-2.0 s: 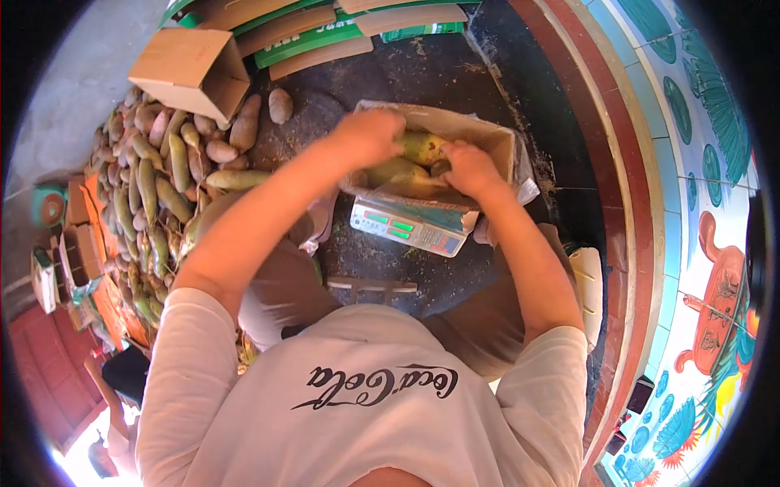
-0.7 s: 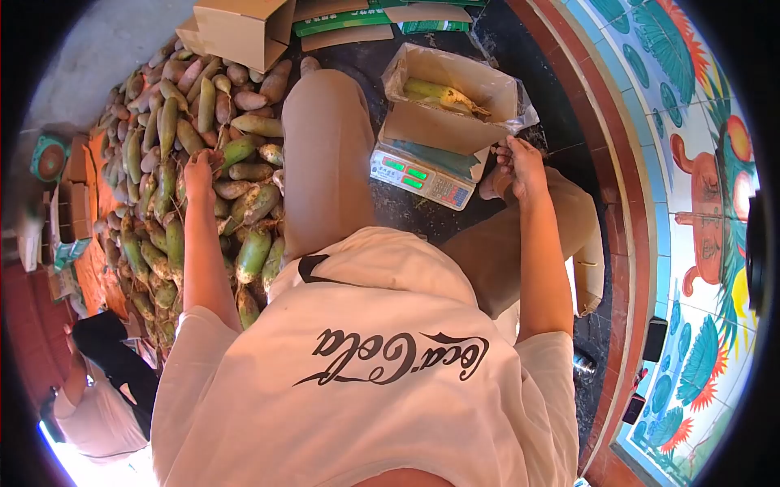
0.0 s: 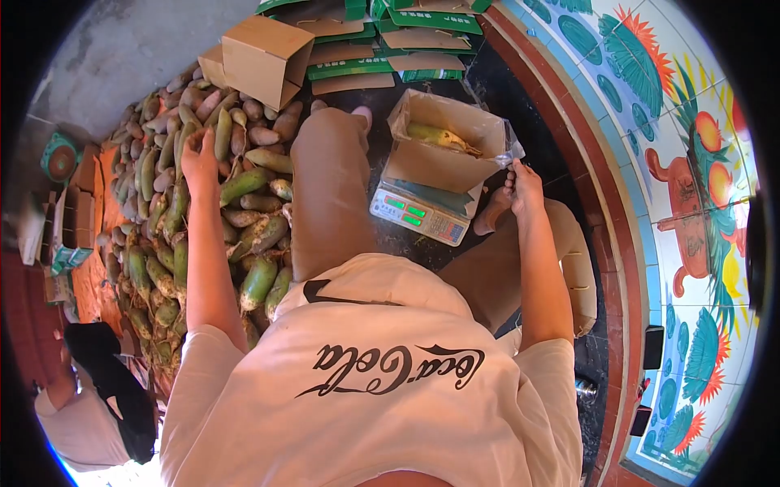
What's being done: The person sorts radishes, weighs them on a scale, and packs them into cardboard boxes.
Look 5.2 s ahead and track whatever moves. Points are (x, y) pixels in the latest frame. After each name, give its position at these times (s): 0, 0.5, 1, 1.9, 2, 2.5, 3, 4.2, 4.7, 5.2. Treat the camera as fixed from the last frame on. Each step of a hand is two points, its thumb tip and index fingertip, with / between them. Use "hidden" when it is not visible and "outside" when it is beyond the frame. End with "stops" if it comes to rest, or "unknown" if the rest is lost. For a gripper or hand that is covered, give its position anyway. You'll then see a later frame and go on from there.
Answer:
left hand: (210, 128)/(206, 131) (381, 86)/(371, 89) (396, 98)/(393, 104) (461, 106)/(460, 100) (453, 98)/(451, 85) (452, 112)/(452, 116) (459, 119)/(460, 121) (432, 132)/(430, 132) (446, 117)/(443, 127) (458, 127)/(456, 135)
right hand: (514, 159)/(511, 168) (517, 145)/(522, 154) (511, 123)/(505, 122) (451, 112)/(448, 105) (458, 108)/(457, 106) (464, 110)/(462, 105) (448, 89)/(445, 84) (468, 118)/(467, 120) (465, 121)/(464, 127) (458, 125)/(456, 127)

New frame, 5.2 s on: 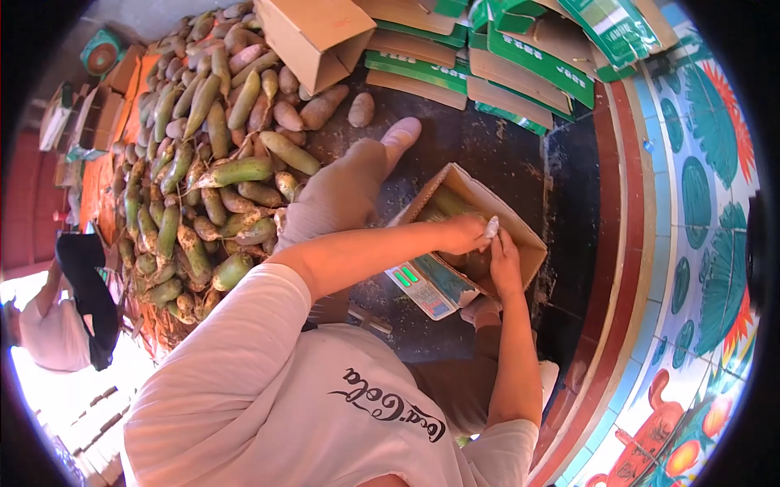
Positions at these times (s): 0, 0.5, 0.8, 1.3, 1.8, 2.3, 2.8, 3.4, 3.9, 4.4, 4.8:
open brown cardboard box: (469, 237) (469, 237) (469, 237) (469, 237) (469, 237) (469, 237) (469, 237) (469, 237) (469, 237) (474, 232) (510, 305)
clear plastic liner bag: (478, 241) (470, 241) (470, 242) (461, 241) (461, 241) (461, 241) (461, 241) (461, 241) (461, 241) (459, 232) (494, 294)
left hand: (488, 242)/(482, 246) (474, 242)/(478, 239) (480, 237)/(487, 232) (456, 223)/(475, 197) (199, 126)/(202, 112) (249, 157)/(252, 131) (375, 201)/(365, 169) (357, 227)/(345, 190) (408, 220)/(398, 201) (426, 204)/(420, 198) (492, 250)/(484, 237)
right hand: (491, 237)/(488, 235) (490, 239)/(487, 231) (479, 240)/(475, 232) (508, 241)/(510, 230) (596, 390)/(587, 378) (575, 379)/(562, 372) (564, 342)/(550, 338) (559, 347)/(546, 343) (546, 322)/(538, 322) (519, 271)/(527, 272) (520, 366)/(518, 365)

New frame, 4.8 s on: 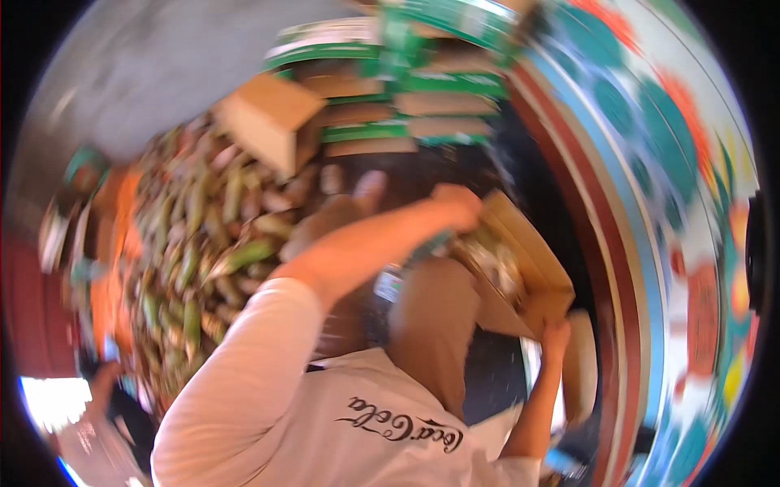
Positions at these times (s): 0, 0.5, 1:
open brown cardboard box: (509, 268) (541, 398) (452, 463)
clear plastic liner bag: (490, 261) (536, 398) (454, 457)
left hand: (469, 221)/(460, 217) (549, 351)/(545, 339) (564, 399)/(569, 391)
right hand: (546, 316)/(546, 318) (535, 452)/(535, 449) outside

